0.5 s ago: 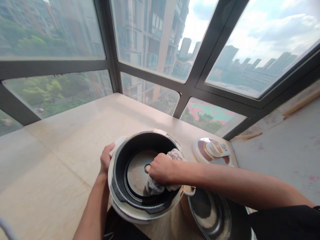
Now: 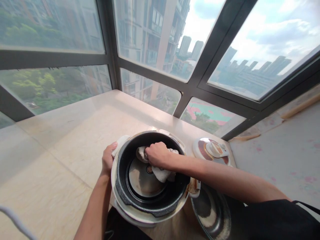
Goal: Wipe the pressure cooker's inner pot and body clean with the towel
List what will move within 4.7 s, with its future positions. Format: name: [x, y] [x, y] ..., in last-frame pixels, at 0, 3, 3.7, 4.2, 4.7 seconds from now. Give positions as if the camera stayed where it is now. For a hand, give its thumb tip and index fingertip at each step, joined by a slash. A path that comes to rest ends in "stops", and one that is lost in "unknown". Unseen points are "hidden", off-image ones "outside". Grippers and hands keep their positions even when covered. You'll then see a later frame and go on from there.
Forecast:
beige patterned towel: [159, 168] [141, 170] [173, 167] [159, 192] [134, 186]
right hand: [149, 156]/[149, 156] [132, 160]/[128, 156] [168, 163]/[165, 162] [142, 192]/[140, 185] [130, 160]/[134, 158]

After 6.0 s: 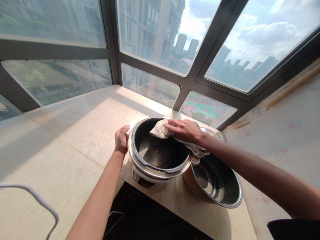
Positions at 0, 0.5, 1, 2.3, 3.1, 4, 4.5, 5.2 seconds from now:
beige patterned towel: [175, 137] [158, 138] [170, 151] [202, 170] [199, 229] [96, 154] [141, 136] [174, 124]
pressure cooker body: [159, 152] [156, 156] [155, 156] [160, 164] [160, 164] [157, 153] [156, 153] [156, 156]
left hand: [130, 126]/[130, 130] [129, 126]/[127, 132] [129, 126]/[127, 132] [124, 139]/[121, 135] [203, 224]/[178, 186] [109, 154]/[93, 144] unknown
right hand: [173, 131]/[166, 128] [151, 129]/[146, 125] [154, 158]/[154, 159] [204, 165]/[199, 149] outside/[184, 198] [185, 139]/[183, 132] [185, 141]/[184, 134] [185, 144]/[185, 132]

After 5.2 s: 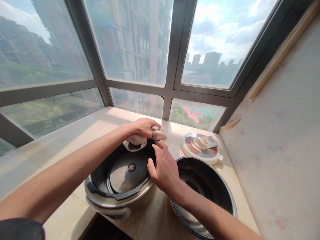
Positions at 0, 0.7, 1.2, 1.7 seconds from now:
beige patterned towel: [145, 137] [143, 143] [147, 146] [140, 138]
left hand: [149, 136]/[160, 130] [156, 139]/[163, 140] [154, 143]/[165, 146] [145, 134]/[155, 133]
right hand: [150, 159]/[152, 145] [157, 160]/[161, 140] [166, 148]/[164, 148] [157, 134]/[155, 138]

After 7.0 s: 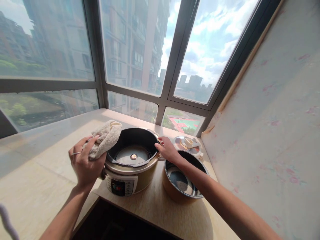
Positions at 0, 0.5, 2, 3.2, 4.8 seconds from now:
beige patterned towel: [105, 140] [112, 132] [127, 155] hidden [128, 158]
left hand: [104, 147]/[99, 138] [108, 132]/[110, 125] [126, 150]/[129, 150] unknown
right hand: [155, 144]/[156, 140] [152, 142]/[153, 140] [156, 139]/[158, 138] [162, 133]/[159, 140] [160, 137]/[159, 139]

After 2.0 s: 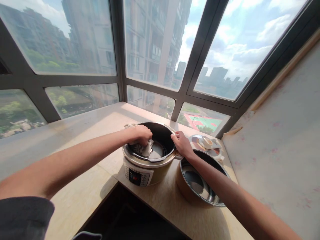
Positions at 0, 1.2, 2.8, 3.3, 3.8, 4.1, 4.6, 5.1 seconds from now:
beige patterned towel: [143, 147] hidden [145, 151] [157, 144] [184, 150] [233, 186] [283, 230] [242, 203]
pressure cooker body: [149, 155] [151, 153] [152, 154] [148, 159] [155, 155] stops
right hand: [172, 135]/[174, 134] [180, 129]/[175, 136] [177, 133]/[175, 136] [176, 133]/[175, 136] unknown

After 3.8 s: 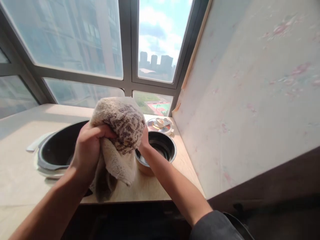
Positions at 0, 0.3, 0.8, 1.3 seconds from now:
beige patterned towel: [119, 137] [156, 149] [199, 160] [185, 157]
left hand: [116, 135]/[125, 124] [155, 145]/[153, 142] [197, 164]/[195, 151] [188, 164]/[189, 156]

